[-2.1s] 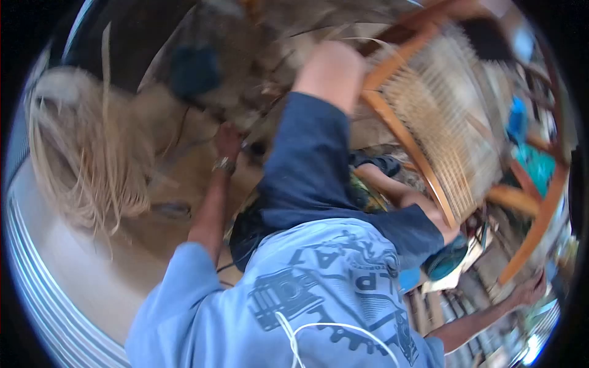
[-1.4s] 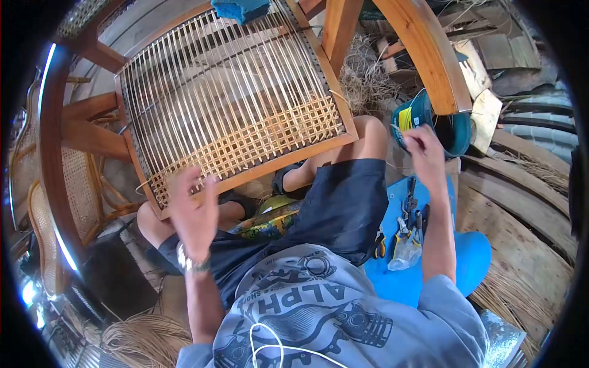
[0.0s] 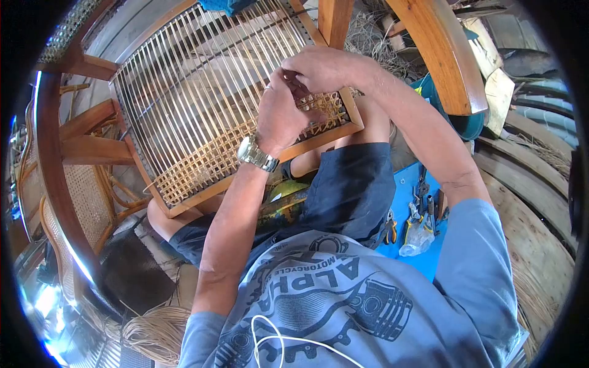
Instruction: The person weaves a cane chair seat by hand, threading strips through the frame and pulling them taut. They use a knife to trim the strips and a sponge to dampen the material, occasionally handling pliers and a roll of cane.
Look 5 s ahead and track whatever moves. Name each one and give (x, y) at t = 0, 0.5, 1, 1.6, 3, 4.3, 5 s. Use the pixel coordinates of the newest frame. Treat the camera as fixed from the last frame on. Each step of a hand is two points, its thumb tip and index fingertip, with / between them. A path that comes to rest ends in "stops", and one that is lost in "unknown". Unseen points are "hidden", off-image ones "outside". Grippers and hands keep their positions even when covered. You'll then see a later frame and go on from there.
thin cane strip: (296, 81) (295, 80) (313, 73) (307, 73) (287, 91) (322, 77) (328, 75)
left hand: (332, 117)/(291, 76) (331, 120)/(291, 75) (341, 119)/(305, 63) (341, 117)/(309, 62) (309, 191)/(292, 154) (314, 79)/(314, 83) (312, 73)/(315, 73)
right hand: (302, 79)/(295, 77) (301, 78)/(300, 76) (323, 72)/(320, 70) (319, 79)/(315, 72) (297, 87)/(300, 87) (328, 66)/(329, 62) (334, 74)/(335, 72)

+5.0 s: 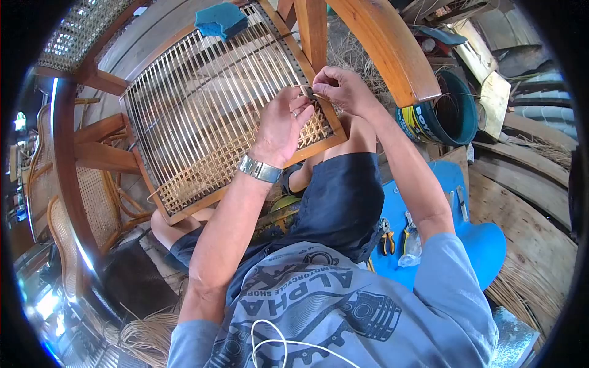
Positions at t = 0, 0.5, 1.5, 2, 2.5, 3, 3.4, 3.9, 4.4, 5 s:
thin cane strip: (307, 89) (307, 85) (305, 89) (298, 89) (297, 88) (296, 88) (291, 88) (288, 91) stops
left hand: (290, 88)/(295, 88) (303, 92)/(299, 94) (294, 91)/(294, 97) (290, 94)/(291, 102) (285, 95)/(292, 107) (279, 94)/(285, 103) (269, 95)/(277, 106) (262, 96)/(265, 102) (265, 98)/(267, 99) (260, 90)/(264, 96)

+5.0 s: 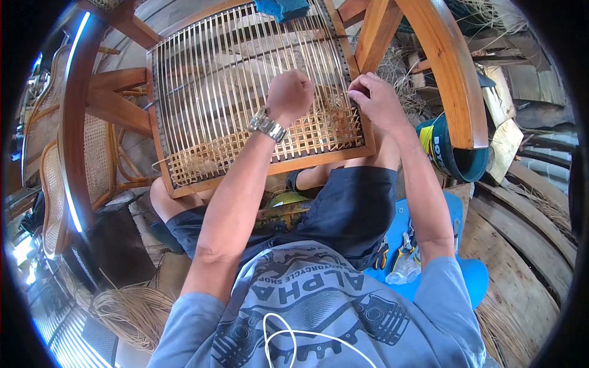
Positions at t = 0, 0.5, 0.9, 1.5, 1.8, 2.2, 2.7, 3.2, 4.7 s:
thin cane strip: (331, 90) (268, 107) (290, 69) (312, 90) (316, 95) (310, 97) (308, 98) (302, 96) (290, 93)
left hand: (306, 82)/(306, 89) (197, 127)/(197, 126) (260, 72)/(259, 68) (307, 100)/(304, 109) (307, 98)/(305, 107) (300, 100)/(300, 110) (295, 98)/(297, 111) (284, 99)/(284, 107) (271, 98)/(272, 99)
right hand: (354, 93)/(356, 91) (357, 94)/(355, 80) (319, 73)/(314, 72) (328, 94)/(327, 94) (332, 97)/(333, 98) (325, 100)/(327, 99) (323, 103)/(326, 102) (319, 100)/(321, 99) (306, 96)/(311, 96)

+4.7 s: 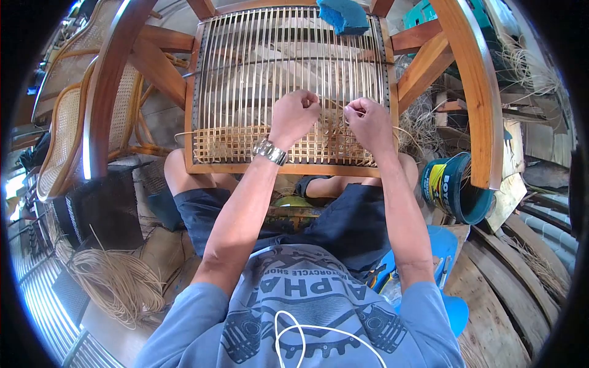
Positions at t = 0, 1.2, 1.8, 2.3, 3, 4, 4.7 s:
thin cane strip: (333, 102) (324, 108) (198, 131) (326, 120) (319, 108) (311, 108) (305, 110)
left hand: (315, 102)/(315, 103) (290, 108)/(287, 110) (170, 143)/(170, 139) (300, 110)/(299, 109) (305, 108)/(305, 119) (300, 109)/(295, 113) (289, 104)/(290, 110)
right hand: (348, 109)/(351, 111) (348, 114)/(351, 115) (243, 122)/(239, 120) (354, 109)/(353, 108) (334, 112)/(337, 116) (324, 115)/(326, 116) (317, 115)/(321, 115)

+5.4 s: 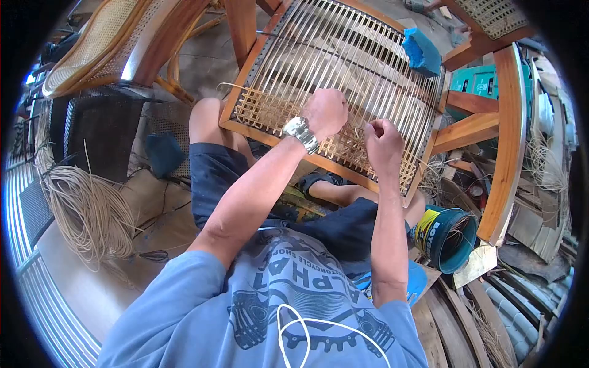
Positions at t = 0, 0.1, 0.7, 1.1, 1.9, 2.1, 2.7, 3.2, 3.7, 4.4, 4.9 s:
thin cane strip: (357, 116) (358, 115) (353, 111) (358, 119) (356, 109) (357, 108) (346, 110) (225, 75) (351, 117) (348, 108) (341, 105)
left hand: (342, 101)/(338, 106) (343, 103)/(338, 111) (338, 99)/(335, 108) (339, 107)/(334, 103) (343, 88)/(346, 97) (346, 96)/(350, 105) (314, 83)/(316, 88) (182, 67)/(192, 62) (319, 89)/(317, 93) (334, 102)/(329, 105) (329, 98)/(325, 104)
right hand: (369, 125)/(371, 126) (368, 124)/(370, 125) (365, 121)/(367, 122) (371, 128)/(371, 128) (356, 121)/(369, 123) (363, 125)/(369, 121) (366, 129)/(376, 106) (260, 90)/(264, 87) (392, 103)/(391, 97) (364, 120)/(363, 124) (353, 117)/(354, 120)

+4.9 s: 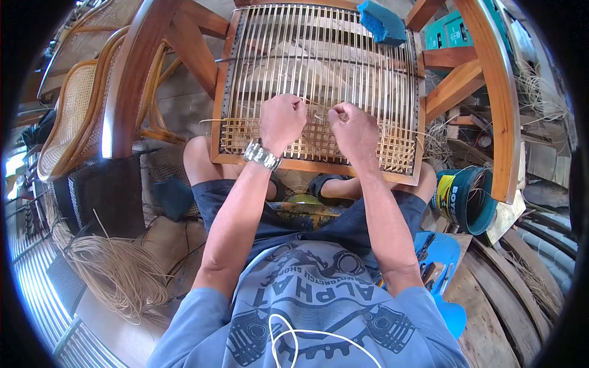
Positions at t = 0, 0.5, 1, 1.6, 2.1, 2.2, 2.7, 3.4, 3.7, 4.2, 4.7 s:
thin cane strip: (318, 105) (317, 107) (311, 107) (306, 104) (302, 105) (302, 104) (300, 100) (233, 118) (195, 130) (288, 106) (289, 104)
left hand: (305, 103)/(303, 109) (299, 104)/(302, 114) (292, 104)/(295, 110) (284, 100)/(285, 107) (284, 102)/(283, 106) (283, 102)/(285, 106) (280, 100)/(282, 94) (182, 127)/(182, 125) (158, 143)/(162, 141) (263, 110)/(262, 105) (274, 106)/(276, 109)
right hand: (334, 113)/(336, 115) (330, 115)/(332, 116) (326, 113)/(328, 112) (324, 109)/(324, 108) (323, 109)/(322, 110) (322, 108)/(321, 110) (316, 105)/(316, 104) (318, 109)/(313, 104) (243, 112)/(242, 105) (307, 93)/(306, 93) (305, 105)/(307, 108)

